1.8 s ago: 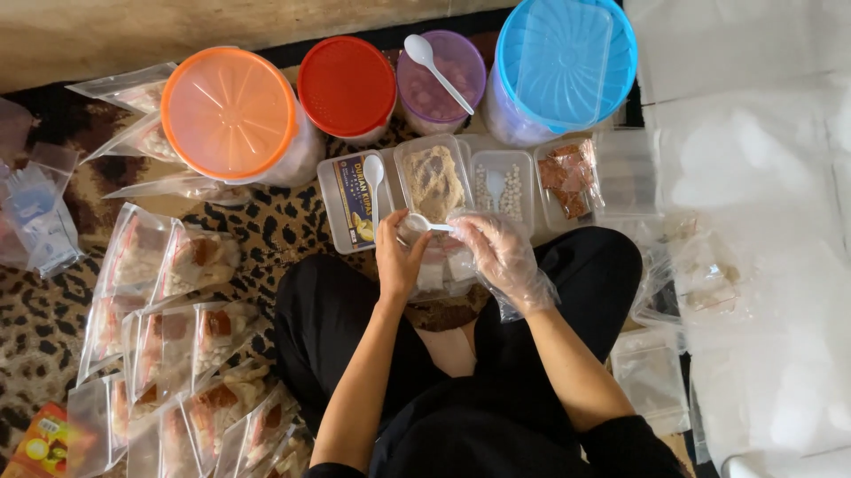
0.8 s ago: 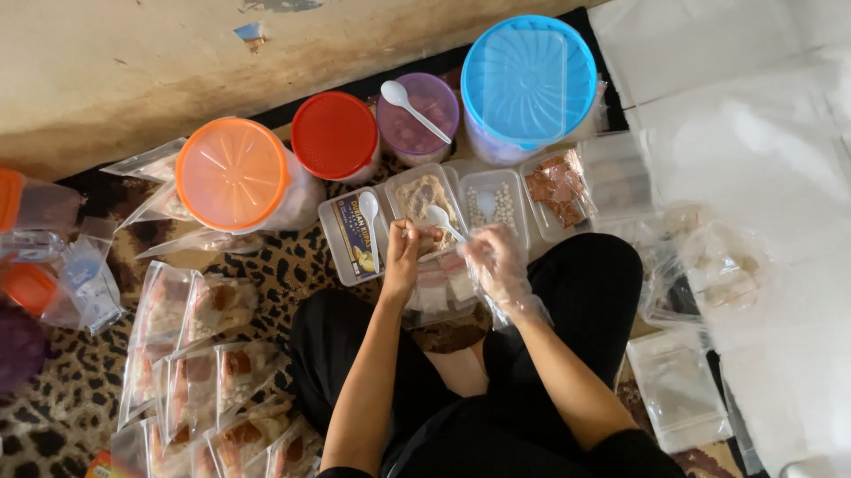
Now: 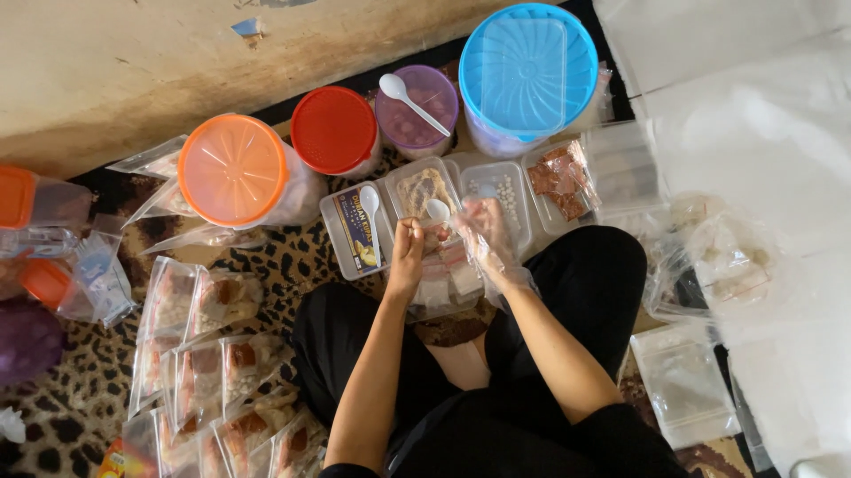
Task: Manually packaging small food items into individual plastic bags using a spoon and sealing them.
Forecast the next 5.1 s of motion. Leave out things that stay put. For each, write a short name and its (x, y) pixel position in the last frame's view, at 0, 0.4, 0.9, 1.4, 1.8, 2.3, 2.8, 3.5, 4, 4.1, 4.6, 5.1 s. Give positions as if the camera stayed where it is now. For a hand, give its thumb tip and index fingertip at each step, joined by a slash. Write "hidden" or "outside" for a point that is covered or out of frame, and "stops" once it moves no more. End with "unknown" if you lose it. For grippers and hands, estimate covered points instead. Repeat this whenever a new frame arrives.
small zip bag: (437, 234) (432, 237) (441, 280) (442, 326) (458, 334) (486, 350) (490, 348) (437, 337) (435, 356) stops
left hand: (416, 227)/(420, 224) (417, 235)/(420, 234) (460, 293)/(459, 290) (461, 322)/(457, 316) (476, 340)/(476, 338) (457, 343)/(492, 325) (463, 344)/(502, 317) (399, 332)/(442, 301) (414, 347)/(451, 319) (420, 349)/(456, 323) (430, 344)/(463, 329) (432, 341)/(462, 331)
right hand: (459, 209)/(470, 200) (444, 236)/(443, 213) (451, 260)/(450, 256) (441, 308)/(443, 309) (463, 320)/(465, 318) (490, 325)/(482, 327) (505, 323)/(499, 309) (463, 330)/(458, 321) (435, 357)/(428, 350) (436, 359)/(434, 355) (434, 364)/(445, 359) (438, 355)/(441, 347)

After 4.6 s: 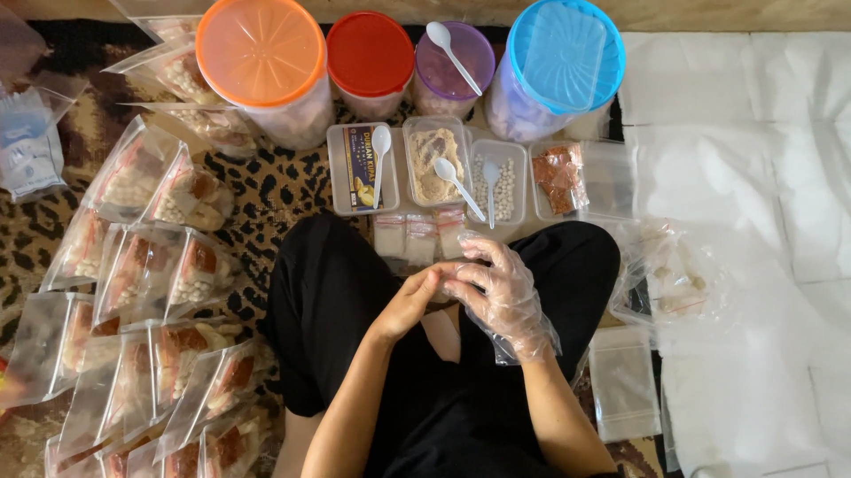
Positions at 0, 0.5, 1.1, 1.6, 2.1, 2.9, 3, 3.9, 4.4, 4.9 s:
white plastic spoon: (457, 186) (457, 186) (457, 186) (456, 180) (459, 153) (473, 173) (469, 176) (453, 181) (464, 181) (430, 189)
small zip bag: (445, 281) (444, 278) (435, 251) (394, 221) (400, 215) stops
left hand: (439, 266)/(466, 265) (440, 264)/(465, 267) (429, 243)/(448, 242) (378, 205)/(393, 198) (396, 210)/(400, 198) (425, 215)/(408, 193) stops
right hand: (445, 280)/(456, 278) (444, 279)/(451, 270) (439, 251)/(448, 229) (464, 200)/(474, 186) (493, 143)/(485, 139) (506, 164)/(498, 165) (501, 164)/(495, 166) (478, 172)/(468, 175) (503, 170)/(493, 173) (449, 183)/(437, 182)

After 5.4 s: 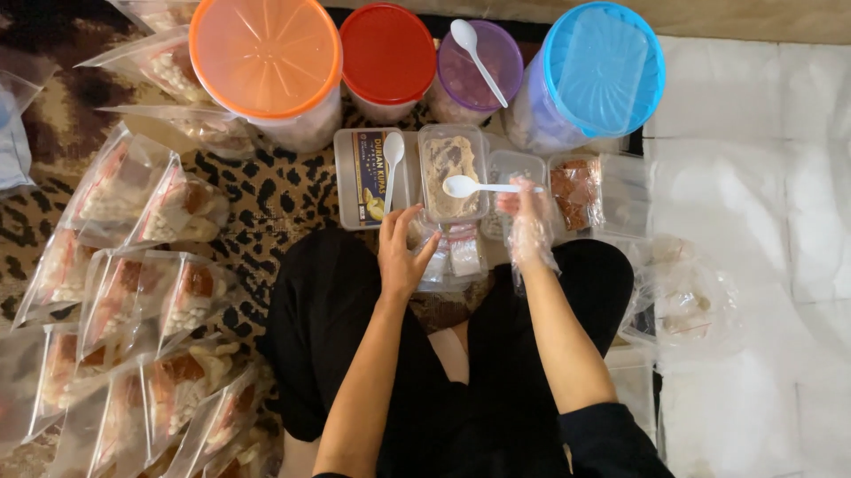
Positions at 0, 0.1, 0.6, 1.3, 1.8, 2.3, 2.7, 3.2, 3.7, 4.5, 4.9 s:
white plastic spoon: (483, 187) (482, 184) (479, 192) (458, 218) (476, 190) stops
small zip bag: (422, 232) (421, 231) (423, 232) (421, 232) (419, 224) (460, 220) (475, 216) (475, 219) (478, 230) (454, 244) (450, 236)
left hand: (441, 234)/(421, 206) (440, 234)/(420, 206) (442, 232)/(423, 206) (442, 233)/(420, 205) (414, 224)/(407, 198) (445, 208)/(448, 207) (456, 202)/(458, 201) (450, 205)/(454, 204) (457, 215)/(463, 218) (431, 239)/(457, 227) (426, 233)/(446, 219)
right hand: (523, 180)/(511, 182) (513, 180)/(503, 181) (519, 183)/(504, 185) (480, 215)/(466, 210) (497, 213)/(512, 193) (496, 229)/(508, 228) (497, 197)/(508, 190) (492, 199)/(501, 207) (490, 217)/(492, 209) (469, 221)/(464, 216) (470, 229)/(495, 211)

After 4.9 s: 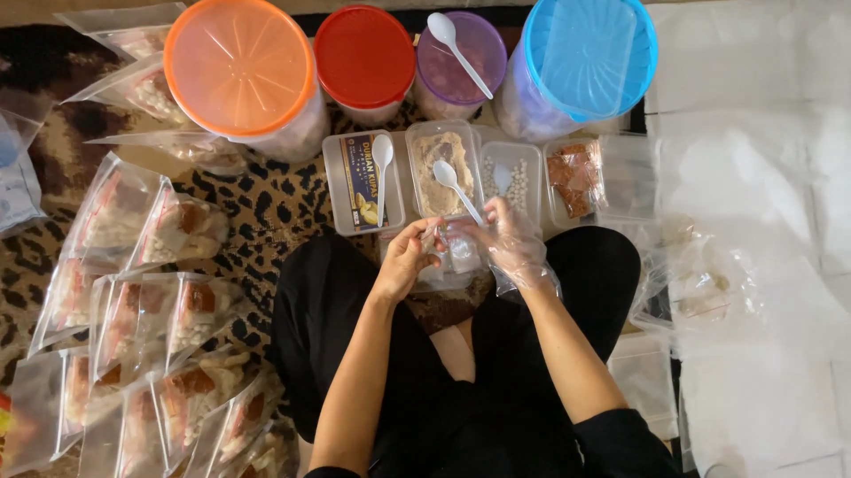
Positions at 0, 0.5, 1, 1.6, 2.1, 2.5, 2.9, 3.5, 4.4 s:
white plastic spoon: (457, 190) (460, 162) (458, 175) (476, 197) (461, 213) (480, 188) (470, 196) (479, 193) (480, 193)
small zip bag: (441, 238) (415, 234) (418, 230) (425, 226) (425, 233) (418, 228) stops
left hand: (415, 238)/(438, 220) (402, 224)/(419, 214) (407, 221)/(421, 213) (438, 236)/(418, 208) (451, 242)/(424, 209) (436, 227)/(413, 203) (431, 225)/(411, 203) (435, 227)/(413, 203) (439, 228)/(414, 202)
right hand: (462, 229)/(486, 208) (487, 170)/(488, 155) (488, 166)/(478, 166) (527, 177)/(513, 179) (502, 195)/(487, 201) (531, 182)/(515, 179) (504, 188)/(491, 191) (524, 186)/(510, 187) (531, 194)/(519, 190)

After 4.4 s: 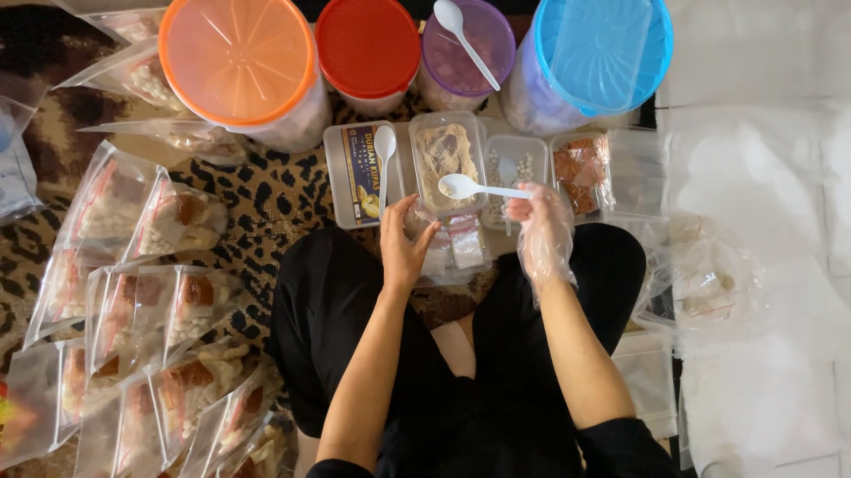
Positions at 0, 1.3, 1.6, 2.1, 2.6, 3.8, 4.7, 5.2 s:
white plastic spoon: (484, 189) (470, 176) stops
small zip bag: (419, 223) (444, 223) (455, 216) (464, 215) (470, 254) (466, 309) stops
left hand: (441, 224)/(415, 197) (429, 213)/(432, 215) (433, 206)/(435, 212) (441, 204)/(446, 207) (480, 267)/(471, 266) (480, 327)/(456, 322) (469, 309)/(459, 306) (469, 303)/(464, 300)
right hand: (536, 191)/(524, 186) (482, 217)/(497, 222) (473, 212)/(489, 160) (478, 202)/(482, 183) (486, 233)/(490, 233) (489, 293)/(488, 295) (493, 289)/(489, 292) (463, 311)/(469, 297)

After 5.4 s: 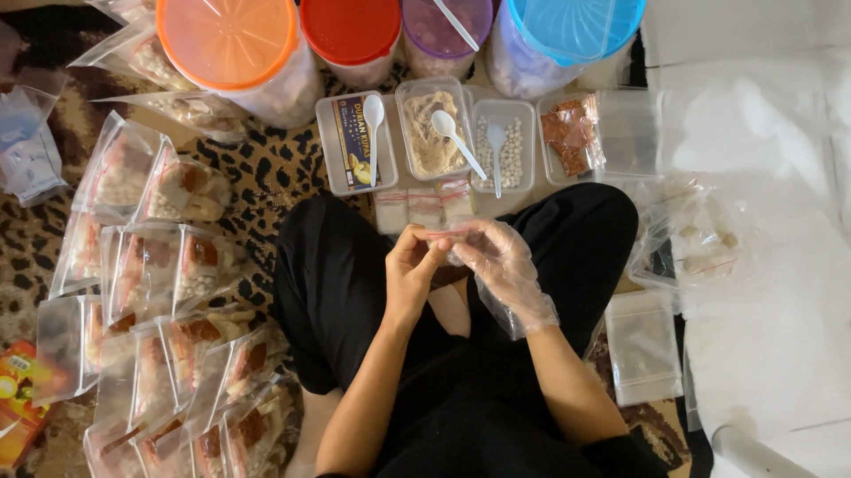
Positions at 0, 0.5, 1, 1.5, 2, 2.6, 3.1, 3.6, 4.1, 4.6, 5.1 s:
small zip bag: (444, 246) (448, 248) (449, 249) (449, 249) (423, 219) (381, 196) (377, 193) (376, 191) (378, 190) (384, 190) (406, 204)
clear rectangular lid: (574, 21) (574, 21) (574, 21) (574, 21) (574, 21) (561, 17) (430, 130) (435, 129) (433, 128) (428, 123) (426, 122)
left hand: (451, 239)/(446, 241) (449, 239)/(447, 238) (448, 241)/(446, 242) (442, 243)/(437, 248) (430, 238)/(422, 236) (388, 209)/(382, 208) (387, 206)/(382, 204) (387, 204)/(380, 200) (387, 203)/(382, 199) (389, 201)/(385, 200) (406, 219)/(405, 219)
right hand: (442, 246)/(450, 229) (453, 241)/(455, 236) (453, 243)/(456, 242) (450, 246)/(458, 250) (470, 185)/(465, 175) (546, 72)/(560, 83) (443, 167)/(455, 179) (442, 172)/(454, 179) (431, 179)/(437, 162) (442, 167)/(443, 158) (404, 220)/(412, 221)

